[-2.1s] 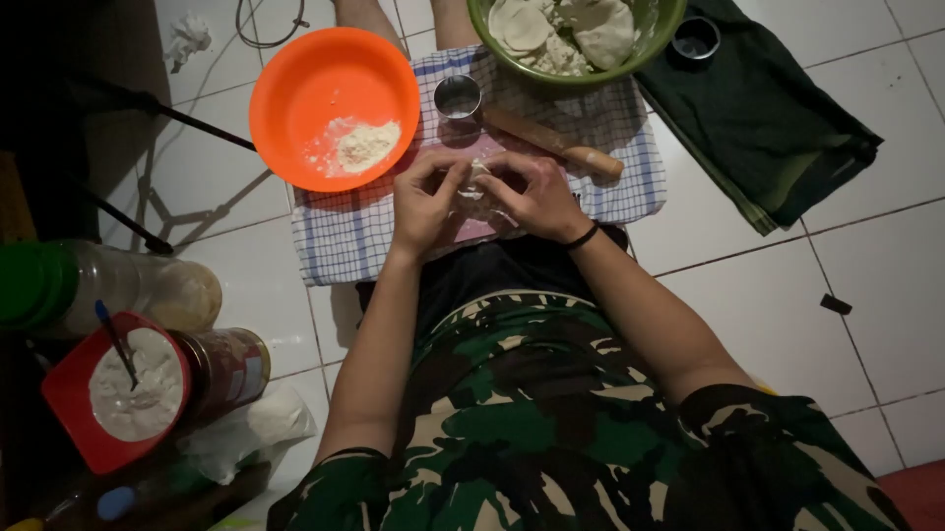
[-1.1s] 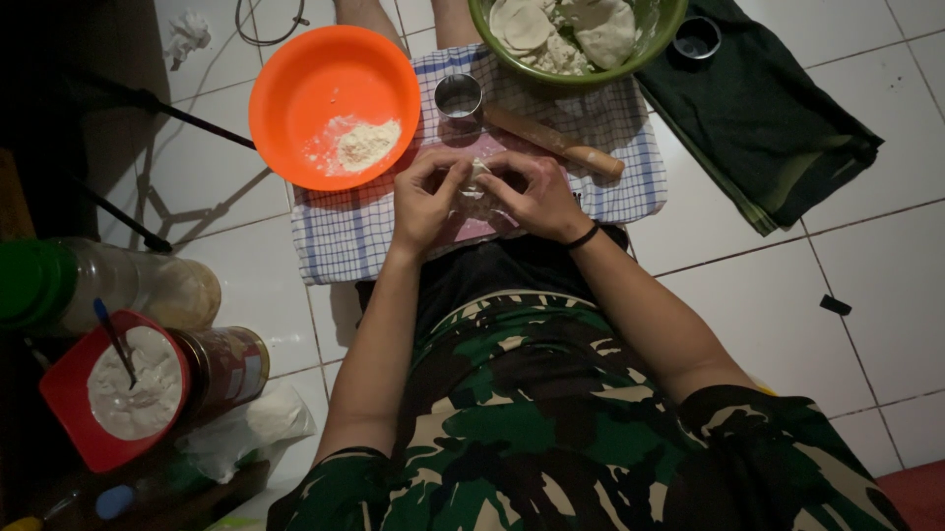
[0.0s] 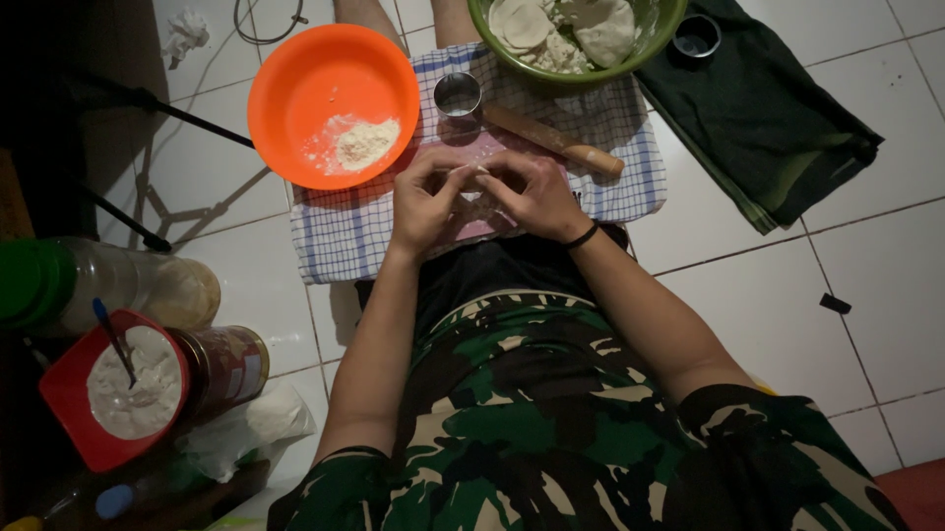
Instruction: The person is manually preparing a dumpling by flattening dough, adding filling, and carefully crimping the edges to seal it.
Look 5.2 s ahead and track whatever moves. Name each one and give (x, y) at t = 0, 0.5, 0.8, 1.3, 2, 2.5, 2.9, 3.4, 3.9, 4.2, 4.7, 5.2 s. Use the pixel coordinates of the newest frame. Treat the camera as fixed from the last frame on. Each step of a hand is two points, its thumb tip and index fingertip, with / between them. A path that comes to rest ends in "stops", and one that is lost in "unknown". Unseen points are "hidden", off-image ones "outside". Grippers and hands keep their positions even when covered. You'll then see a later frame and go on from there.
left hand: (473, 168)/(470, 161) (477, 168)/(473, 162) (459, 155)/(459, 150) (484, 179)/(477, 155) (460, 152)/(458, 147) (481, 171)/(472, 156) (474, 181)/(471, 165) (482, 183)/(472, 170) (470, 173)/(463, 162) (475, 176)/(464, 165) (487, 177)/(475, 157) (470, 169)/(464, 161)
right hand: (478, 182)/(475, 172) (478, 182)/(477, 172) (468, 193)/(468, 165) (487, 171)/(487, 161) (471, 187)/(468, 158) (484, 170)/(486, 161) (484, 170)/(479, 150) (480, 174)/(483, 173) (474, 177)/(475, 176) (478, 185)/(472, 177) (483, 176)/(482, 167) (473, 195)/(469, 171)

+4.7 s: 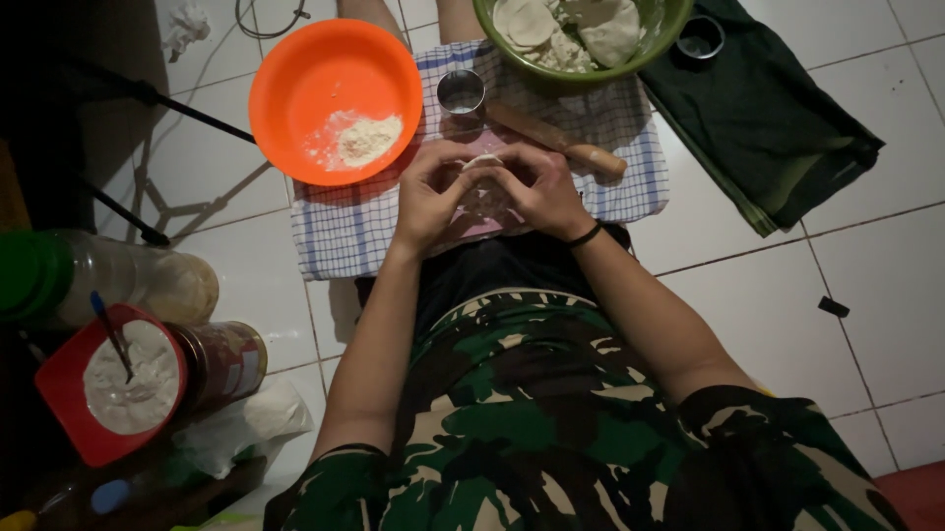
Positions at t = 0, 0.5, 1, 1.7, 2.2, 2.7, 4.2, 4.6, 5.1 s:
left hand: (491, 173)/(479, 153) (475, 165)/(469, 157) (472, 162)/(470, 149) (487, 174)/(479, 163) stops
right hand: (488, 172)/(486, 163) (477, 191)/(474, 167) stops

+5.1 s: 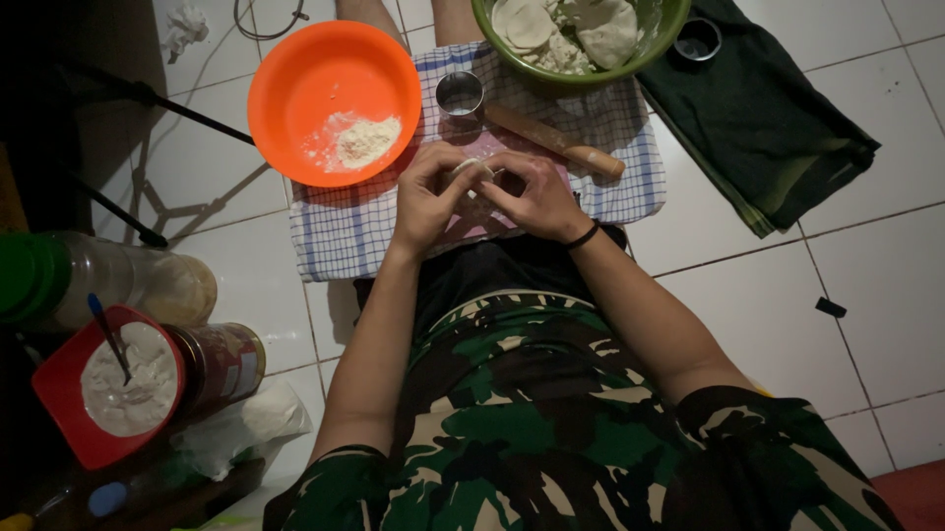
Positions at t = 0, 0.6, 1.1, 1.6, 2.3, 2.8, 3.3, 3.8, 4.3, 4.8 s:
left hand: (483, 170)/(477, 171) (488, 176)/(480, 158) (487, 176)/(479, 166) (468, 163)/(468, 157) (462, 157)/(459, 152) (486, 172)/(474, 146) (482, 172)/(473, 162) (485, 174)/(473, 152) (490, 177)/(481, 162) (487, 176)/(480, 166)
right hand: (479, 187)/(479, 177) (481, 188)/(478, 177) (480, 189)/(479, 180) (479, 184)/(481, 166) (475, 182)/(471, 157) (485, 170)/(483, 158) (484, 177)/(479, 166) (482, 181)/(478, 169) stops

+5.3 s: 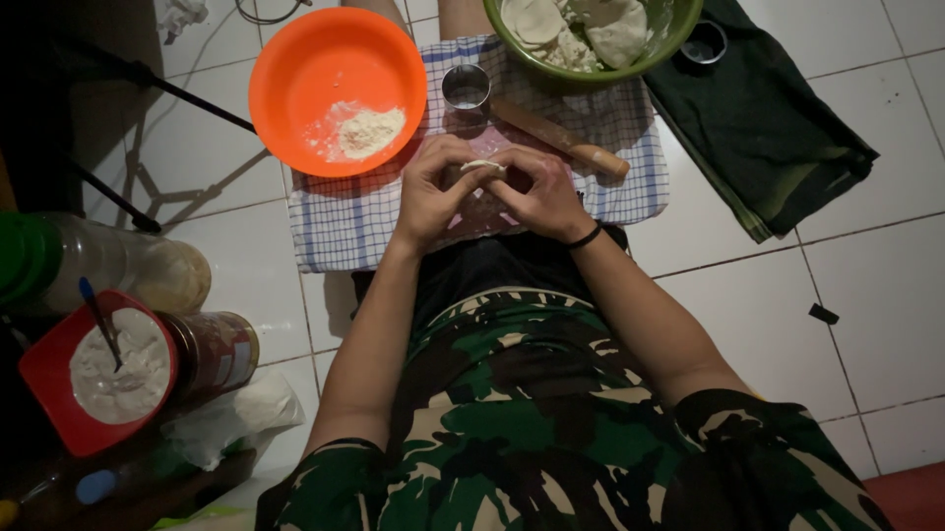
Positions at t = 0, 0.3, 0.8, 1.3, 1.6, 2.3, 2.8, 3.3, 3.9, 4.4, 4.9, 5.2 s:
small white dough dumpling: (481, 165) (481, 167) (481, 165) (480, 165) (485, 163) (479, 172) (489, 155) (489, 147) (487, 163) (487, 161) (484, 168) (481, 159)
left hand: (492, 175)/(486, 166) (491, 173)/(485, 165) (492, 173)/(486, 166) (483, 167)/(477, 166) (484, 166)/(480, 159) (481, 167)/(474, 156) (489, 170)/(479, 154) (474, 159)/(472, 136) (469, 161)/(471, 148) (472, 161)/(471, 153) (471, 162)/(466, 159) (463, 147)/(464, 145)
right hand: (488, 184)/(484, 173) (487, 184)/(485, 173) (488, 182)/(486, 172) (480, 188)/(479, 155) (486, 176)/(487, 161) (484, 187)/(481, 174) (496, 165)/(498, 160) (493, 163)/(492, 148) (495, 176)/(491, 168) (490, 175)/(485, 167) (485, 179)/(483, 172) (485, 174)/(484, 158)

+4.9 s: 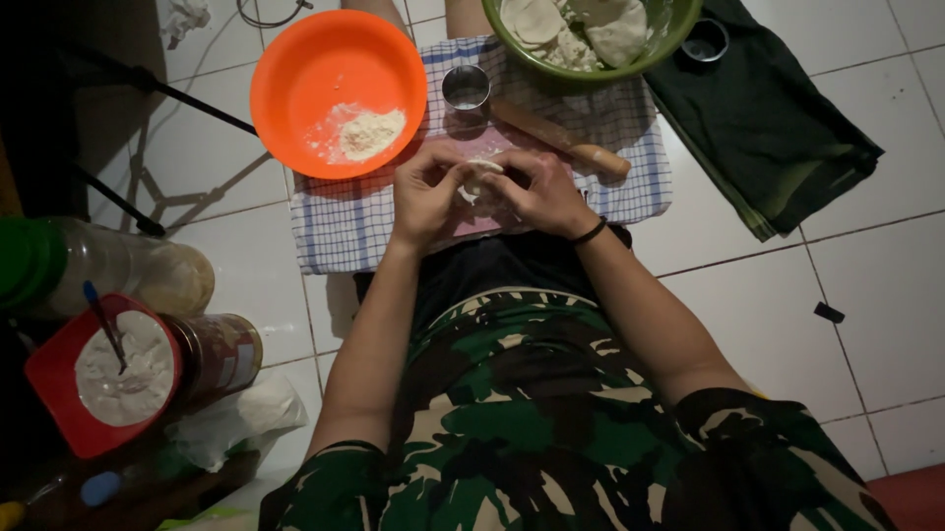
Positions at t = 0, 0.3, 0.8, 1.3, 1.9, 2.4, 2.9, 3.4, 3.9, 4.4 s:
left hand: (470, 162)/(466, 159) (462, 147)/(463, 144) (476, 159)/(472, 164) (486, 164)/(480, 151) (487, 163)/(480, 159) (490, 169)/(481, 159) (491, 169)/(482, 158) (491, 171)/(482, 160) (478, 166)/(471, 165) (489, 171)/(485, 161)
right hand: (485, 179)/(482, 172) (484, 174)/(483, 158) (485, 166)/(481, 146) (491, 170)/(487, 161) stops

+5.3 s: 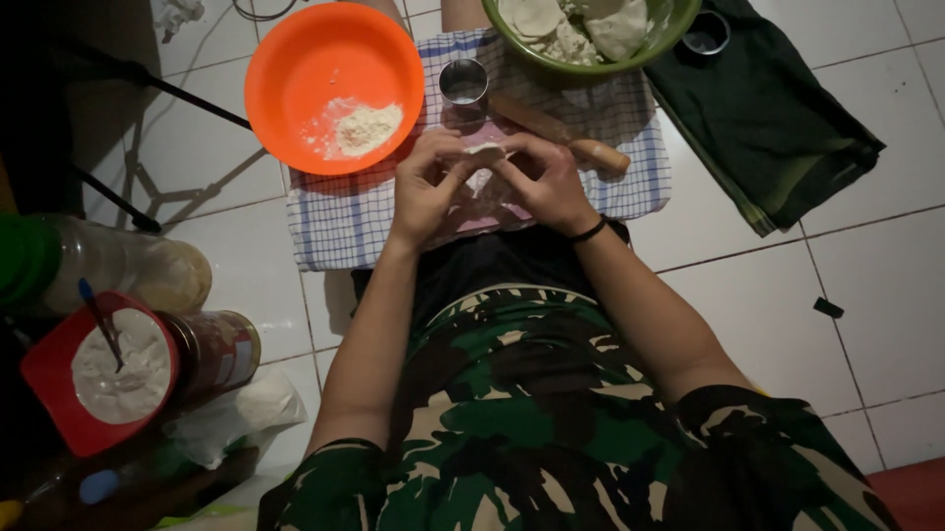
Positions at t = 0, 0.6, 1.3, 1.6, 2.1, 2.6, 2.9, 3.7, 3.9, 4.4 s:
right hand: (493, 165)/(490, 153) (477, 186)/(473, 153) (489, 182)/(491, 183) (480, 187)/(480, 161) (488, 170)/(491, 161) (484, 196)/(470, 157) (489, 171)/(484, 164) (485, 178)/(483, 163) (487, 171)/(488, 157) (479, 188)/(476, 175)

